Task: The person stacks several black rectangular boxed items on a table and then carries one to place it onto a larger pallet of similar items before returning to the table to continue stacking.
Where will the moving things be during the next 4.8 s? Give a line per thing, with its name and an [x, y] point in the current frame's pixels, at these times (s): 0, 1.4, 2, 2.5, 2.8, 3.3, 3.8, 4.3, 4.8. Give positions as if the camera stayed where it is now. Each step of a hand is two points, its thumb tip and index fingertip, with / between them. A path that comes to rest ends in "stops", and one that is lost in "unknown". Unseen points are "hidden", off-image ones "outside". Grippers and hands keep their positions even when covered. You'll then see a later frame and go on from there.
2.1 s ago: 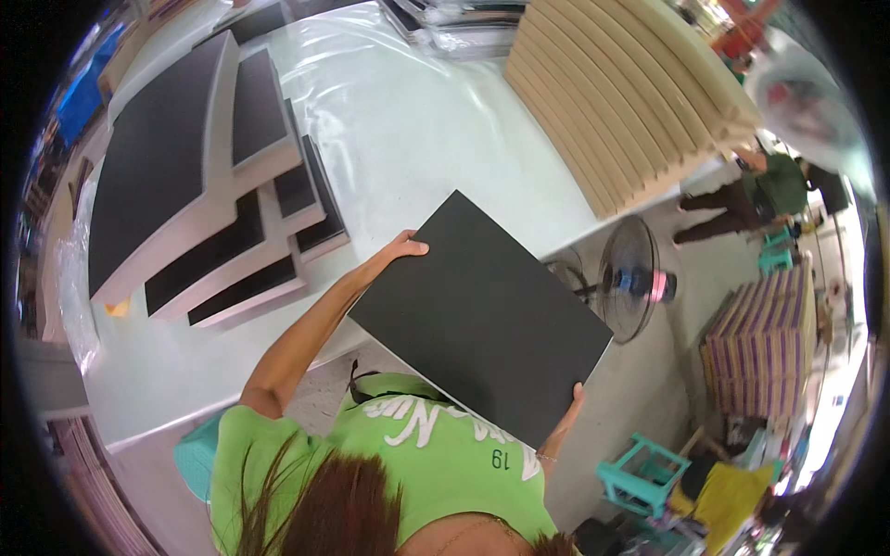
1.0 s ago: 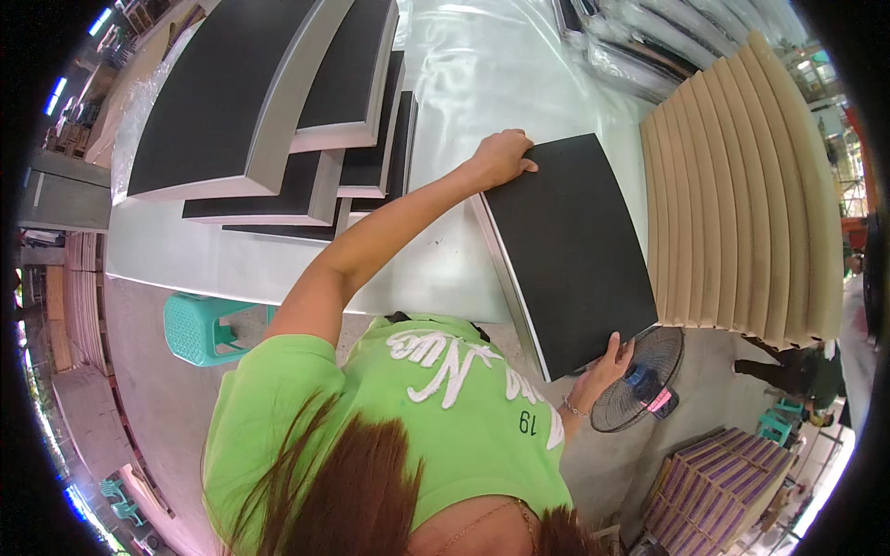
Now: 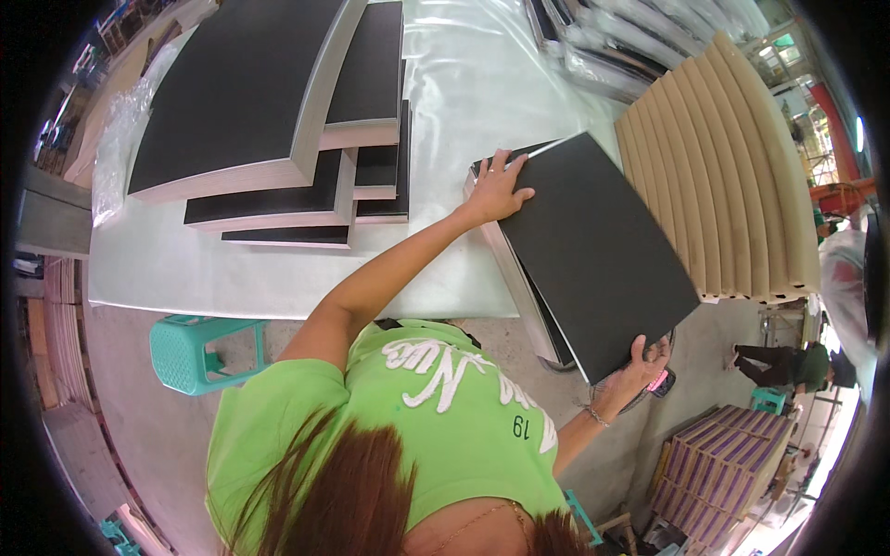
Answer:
thin bunch of black boards: [598, 253] [230, 72] [254, 83] [235, 81] [253, 57] stops
thick stack of black boards: [528, 299] [528, 299] [528, 299] [528, 299] [528, 299] [560, 246] [556, 235] [565, 233] [563, 225]
left hand: [530, 189]/[522, 152] [176, 198]/[131, 182] [179, 192]/[161, 180] [194, 197]/[167, 184] [310, 275]/[298, 234] [495, 166]/[478, 141] [497, 171]/[481, 173] [532, 153]/[508, 155] [543, 150]/[507, 149]
right hand: [640, 334]/[659, 333] outside outside outside outside [615, 341]/[606, 330] [605, 318]/[589, 305] [601, 297]/[604, 294] [580, 293]/[602, 307]

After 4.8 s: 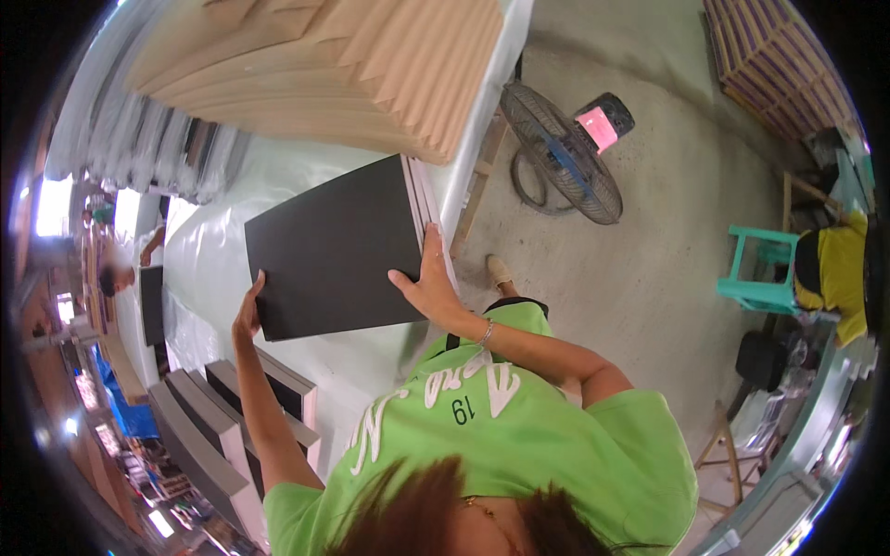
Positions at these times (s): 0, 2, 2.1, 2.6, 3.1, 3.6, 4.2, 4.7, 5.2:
thick stack of black boards: [337, 250] [349, 418] [345, 418] [319, 460] [305, 509] [311, 508] [310, 511] stops
left hand: [263, 269]/[275, 278] [356, 482]/[331, 474] [356, 484]/[328, 478] [349, 481]/[328, 467] [342, 488]/[322, 495] [351, 488]/[335, 491] [349, 484]/[317, 494] [355, 485]/[325, 495] [340, 495]/[317, 503]
right hand: [392, 272]/[433, 225] [426, 302]/[406, 284] [421, 302]/[401, 286] [294, 380]/[281, 377] [332, 492]/[300, 486] [332, 486]/[299, 484] stops

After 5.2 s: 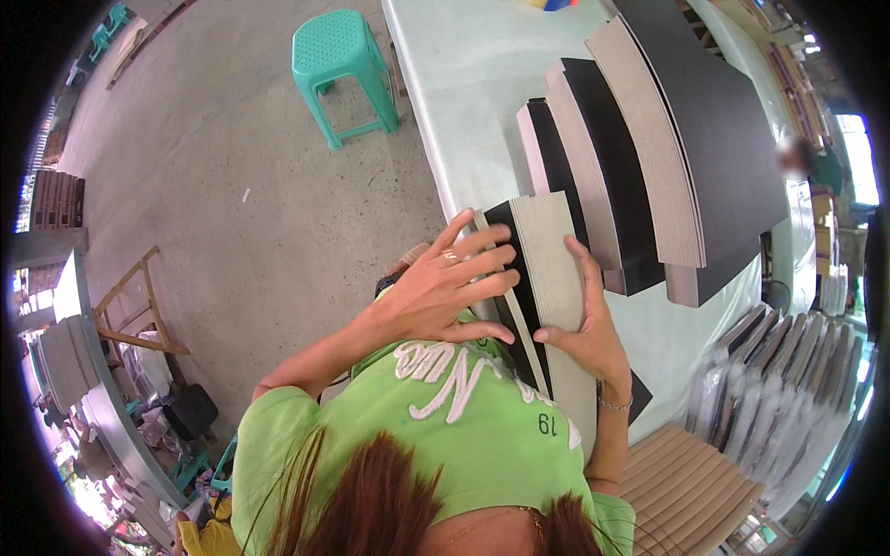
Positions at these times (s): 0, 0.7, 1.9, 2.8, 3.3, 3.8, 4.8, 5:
left hand: [506, 343]/[533, 275] [499, 350]/[533, 280] [515, 355]/[550, 277] [501, 350]/[534, 282] [516, 352]/[542, 279] [513, 357]/[549, 276] [507, 349]/[534, 278] [519, 350]/[552, 277]
right hand: [529, 339]/[570, 240] [532, 335]/[571, 240] [539, 329]/[573, 239] [540, 329]/[573, 240] [542, 323]/[574, 239] [544, 323]/[574, 238] [549, 318]/[579, 236] [553, 316]/[582, 234]

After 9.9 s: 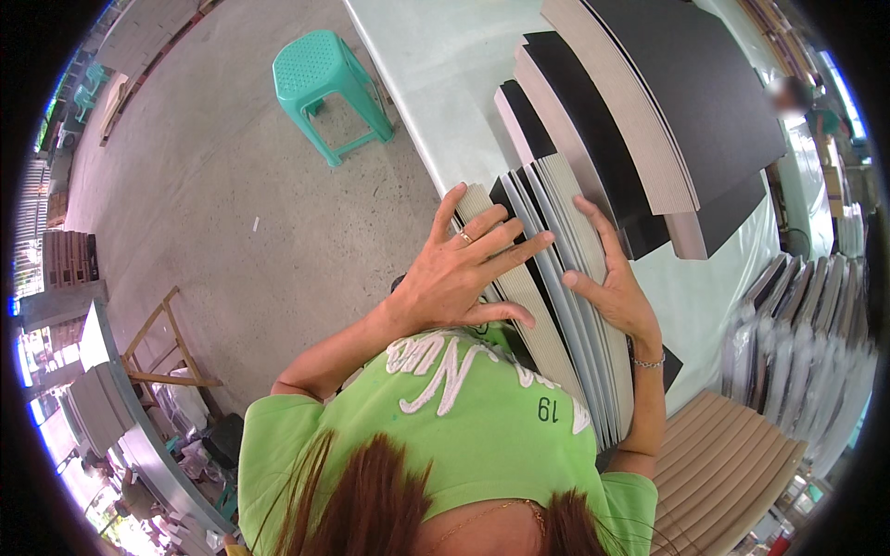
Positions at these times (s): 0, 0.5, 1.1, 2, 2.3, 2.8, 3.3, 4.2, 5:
left hand: [527, 338]/[544, 240] [549, 333]/[565, 229] [542, 330]/[555, 232] [556, 323]/[567, 218] [552, 324]/[562, 221] [545, 322]/[541, 227] [553, 313]/[537, 236] [520, 313]/[530, 234] [558, 299]/[576, 214]
right hand: [562, 278]/[580, 200] [569, 278]/[583, 200] [568, 272]/[581, 201] [588, 265]/[581, 201] unknown

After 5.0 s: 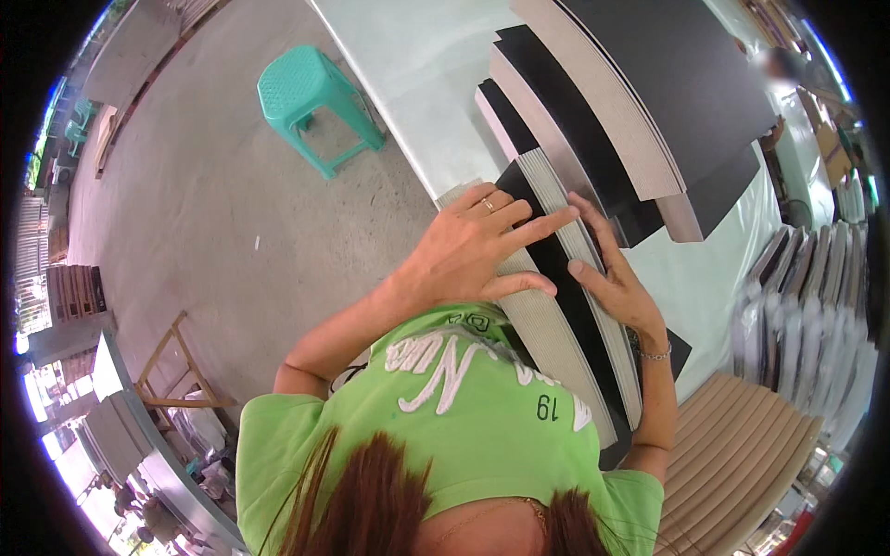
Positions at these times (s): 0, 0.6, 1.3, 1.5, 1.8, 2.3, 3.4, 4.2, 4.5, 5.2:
thick stack of black boards: [556, 289] [551, 288] [550, 289] [551, 291] [551, 292] [550, 293] [548, 293] [549, 295] [550, 294] [563, 326]
left hand: [550, 296]/[561, 209] [537, 300]/[552, 219] [531, 293]/[542, 229] [530, 293]/[541, 229] [527, 292]/[528, 228] [550, 307]/[555, 212] [535, 304]/[547, 223] [549, 296]/[555, 208] [547, 299]/[551, 214] [475, 309]/[514, 227]
right hand: [571, 266]/[578, 198] [572, 267]/[574, 204] [573, 265]/[576, 202] [566, 270]/[570, 203] [575, 263]/[576, 198] [575, 259]/[572, 203] [573, 262]/[572, 203] [576, 258]/[570, 203] [579, 256]/[573, 203] [620, 296]/[616, 221]

